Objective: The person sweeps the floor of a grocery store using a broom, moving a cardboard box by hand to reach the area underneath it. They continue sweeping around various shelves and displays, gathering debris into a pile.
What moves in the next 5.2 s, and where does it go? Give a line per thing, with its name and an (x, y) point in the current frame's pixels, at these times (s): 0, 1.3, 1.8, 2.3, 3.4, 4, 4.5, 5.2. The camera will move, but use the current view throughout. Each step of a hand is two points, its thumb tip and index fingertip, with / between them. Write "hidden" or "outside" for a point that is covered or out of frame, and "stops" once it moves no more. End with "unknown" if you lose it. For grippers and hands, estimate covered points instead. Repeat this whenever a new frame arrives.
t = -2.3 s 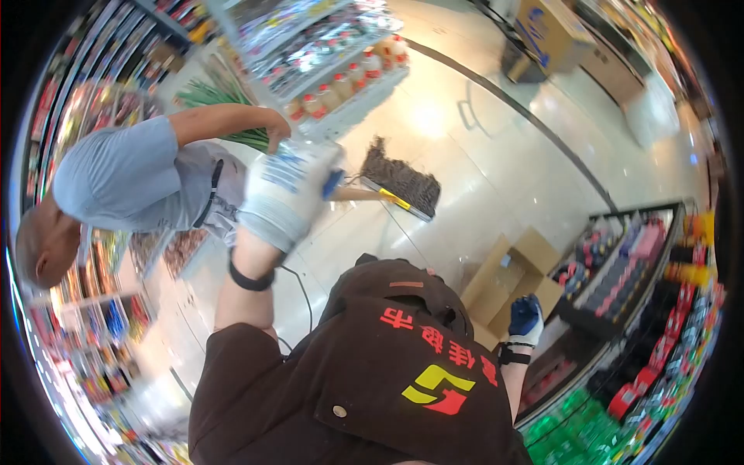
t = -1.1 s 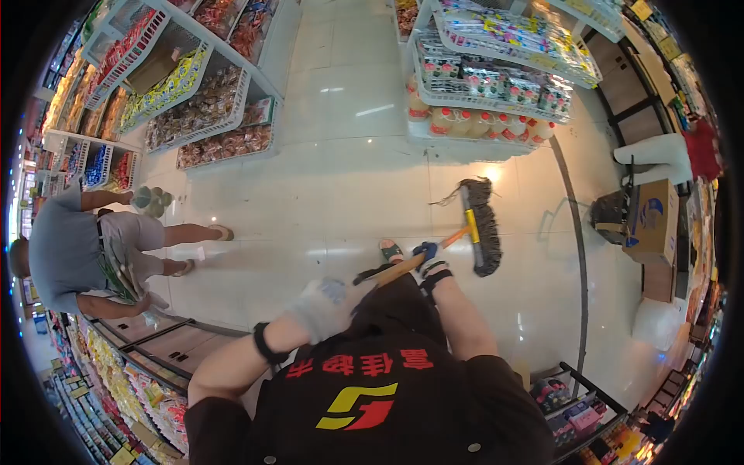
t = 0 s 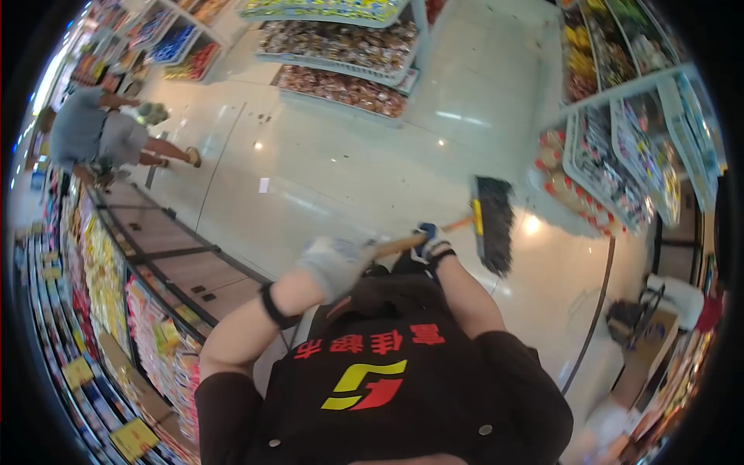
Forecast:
wooden-handled broom: (463, 222) (463, 132) (336, 140) (215, 127) (470, 275) (325, 212) (197, 158) (274, 253)
left hand: (360, 264)/(371, 249) (345, 178)/(358, 157) (195, 169)/(213, 153) (106, 163)/(115, 146) (342, 234)/(366, 227) (187, 168)/(207, 164) (97, 138)/(106, 129) (141, 179)/(150, 167)
right hand: (413, 234)/(412, 235) (387, 153)/(385, 157) (297, 159)/(294, 164) (194, 145)/(194, 148) (399, 225)/(392, 223) (294, 187)/(292, 193) (198, 142)/(199, 146) (293, 202)/(290, 203)

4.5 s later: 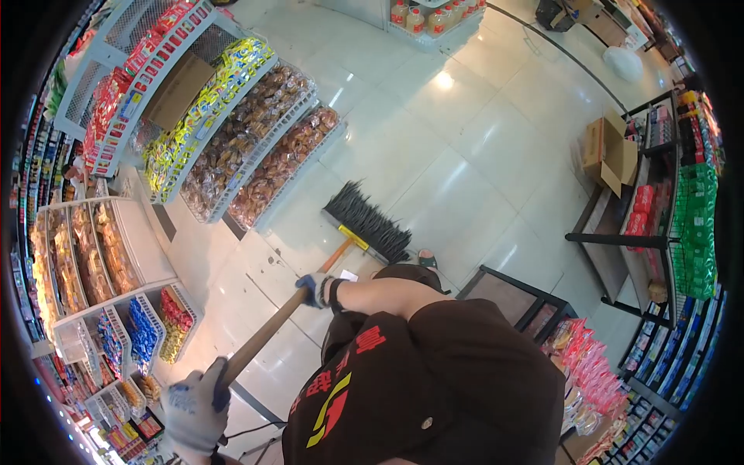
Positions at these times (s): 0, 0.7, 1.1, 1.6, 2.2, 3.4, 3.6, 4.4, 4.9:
wooden-handled broom: (342, 249) (510, 137) (540, 137) (433, 215) (291, 310) (193, 400) (193, 384) (232, 266) (193, 344)
left hand: (223, 393)/(218, 365) (405, 239)/(404, 193) (481, 207)/(466, 184) (351, 310)/(342, 291) (221, 415)/(216, 403) outside/(162, 462) (161, 453)/(157, 446) (193, 350)/(191, 337) (170, 413)/(167, 403)
right hand: (297, 281)/(301, 284) (440, 152)/(439, 157) (506, 171)/(505, 174) (353, 269)/(350, 272) (288, 332)/(288, 326) (195, 404)/(198, 406) (193, 381)/(197, 384) (235, 298)/(241, 297) (203, 355)/(208, 356)

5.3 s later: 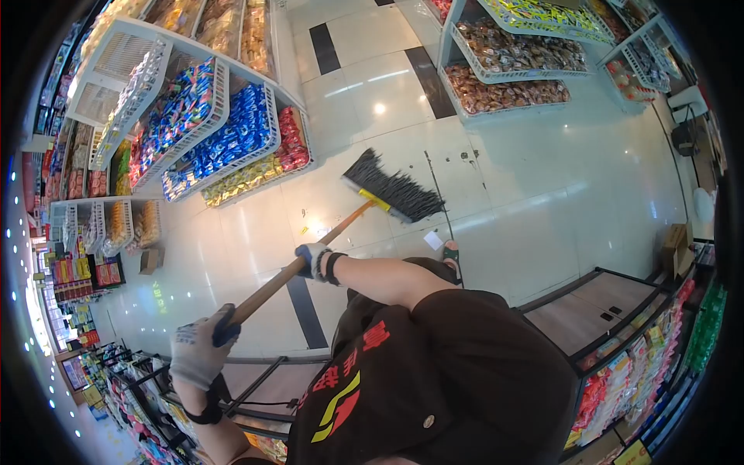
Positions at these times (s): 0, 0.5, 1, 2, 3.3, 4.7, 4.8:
wooden-handled broom: (356, 214) (377, 219) (573, 188) (403, 272) (506, 339) (247, 323) (236, 315)
left hand: (237, 332)/(230, 308) (158, 402)/(151, 370) (451, 205)/(445, 180) (238, 339)/(247, 317) (390, 359)/(408, 341) (142, 317)/(148, 310) (137, 315)/(142, 308)
right hand: (297, 248)/(298, 253) (267, 257)/(270, 271) (487, 167)/(481, 172) (335, 261)/(333, 261) (442, 313)/(441, 315) (243, 282)/(246, 285) (233, 279)/(235, 282)

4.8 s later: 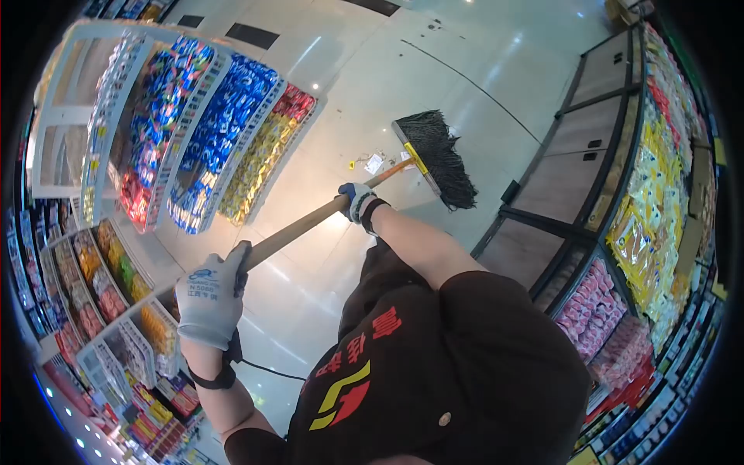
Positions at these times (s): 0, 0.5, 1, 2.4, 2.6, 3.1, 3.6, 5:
wooden-handled broom: (398, 169) (302, 253) (235, 359) (267, 189) (269, 194) (229, 307) (221, 371) (327, 304)
left hand: (240, 276)/(244, 249) (219, 382)/(212, 364) (210, 452)/(200, 442) (231, 290)/(226, 286) (233, 314)/(227, 305) (227, 413)/(219, 405) (224, 446)/(221, 442) (260, 387)/(260, 372)
right hand: (342, 187)/(346, 189) (283, 266)/(284, 268) (240, 361)/(245, 361) (287, 195)/(290, 195) (288, 215)/(290, 217) (251, 326)/(253, 328) (238, 385)/(240, 387) (305, 322)/(307, 322)

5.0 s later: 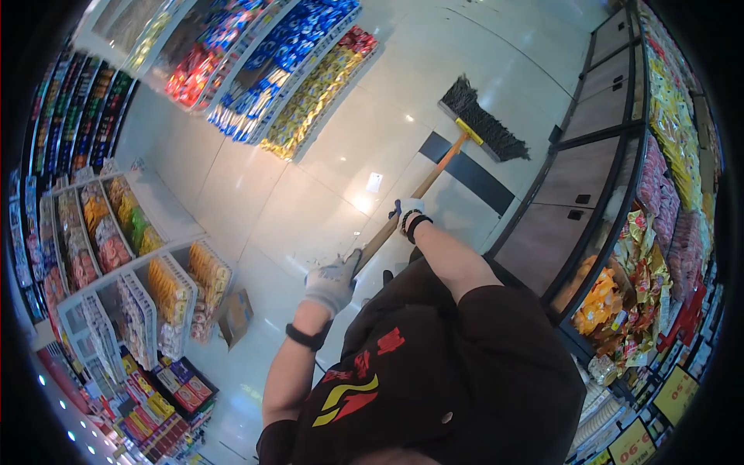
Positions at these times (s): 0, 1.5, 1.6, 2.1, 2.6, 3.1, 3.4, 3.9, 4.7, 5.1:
wooden-handled broom: (457, 145) (477, 278) (488, 266) (404, 320) (269, 387) (238, 433) (221, 427) (194, 332) (235, 422) (240, 455)
left hand: (353, 281)/(356, 252) (346, 384)/(346, 366) (370, 355)/(376, 336) (296, 402)/(304, 390) (228, 452)/(229, 442) outside outside (224, 396)/(217, 385) outside outside
right hand: (400, 213)/(401, 214) (394, 273)/(395, 276) (408, 273)/(408, 276) (360, 318)/(364, 314) (267, 367)/(268, 369) (241, 425)/(245, 424) (227, 426)/(231, 424) (221, 353)/(223, 353) (245, 408)/(249, 408) (245, 440)/(250, 439)

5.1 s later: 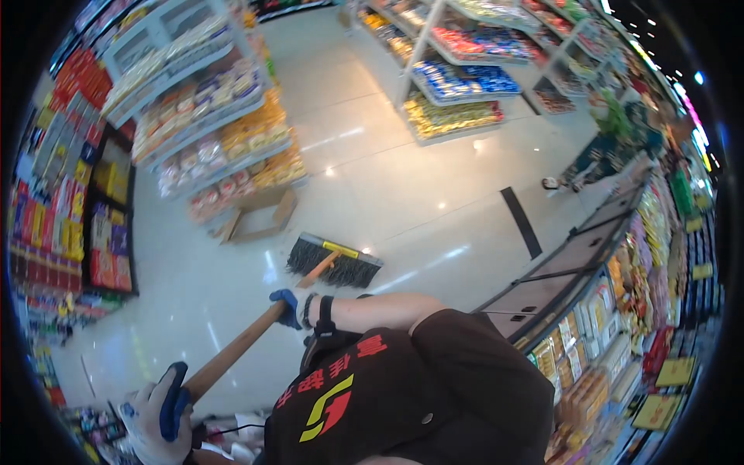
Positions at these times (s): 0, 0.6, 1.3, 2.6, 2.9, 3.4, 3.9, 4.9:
wooden-handled broom: (322, 266) (412, 263) (508, 301) (372, 272) (361, 278) (386, 258) (412, 183) (301, 271)
left hand: (183, 410)/(172, 371) (453, 283)/(465, 259) (500, 301)/(510, 278) (476, 327)/(480, 300) (457, 343)/(465, 317) (312, 394)/(312, 358) (389, 231)/(389, 207) (234, 355)/(231, 342)
right hand: (271, 293)/(275, 301) (436, 277)/(433, 279) (485, 331)/(484, 329) (399, 290)/(396, 285) (381, 289)/(378, 286) (353, 267)/(352, 264) (393, 199)/(394, 199) (282, 306)/(285, 308)

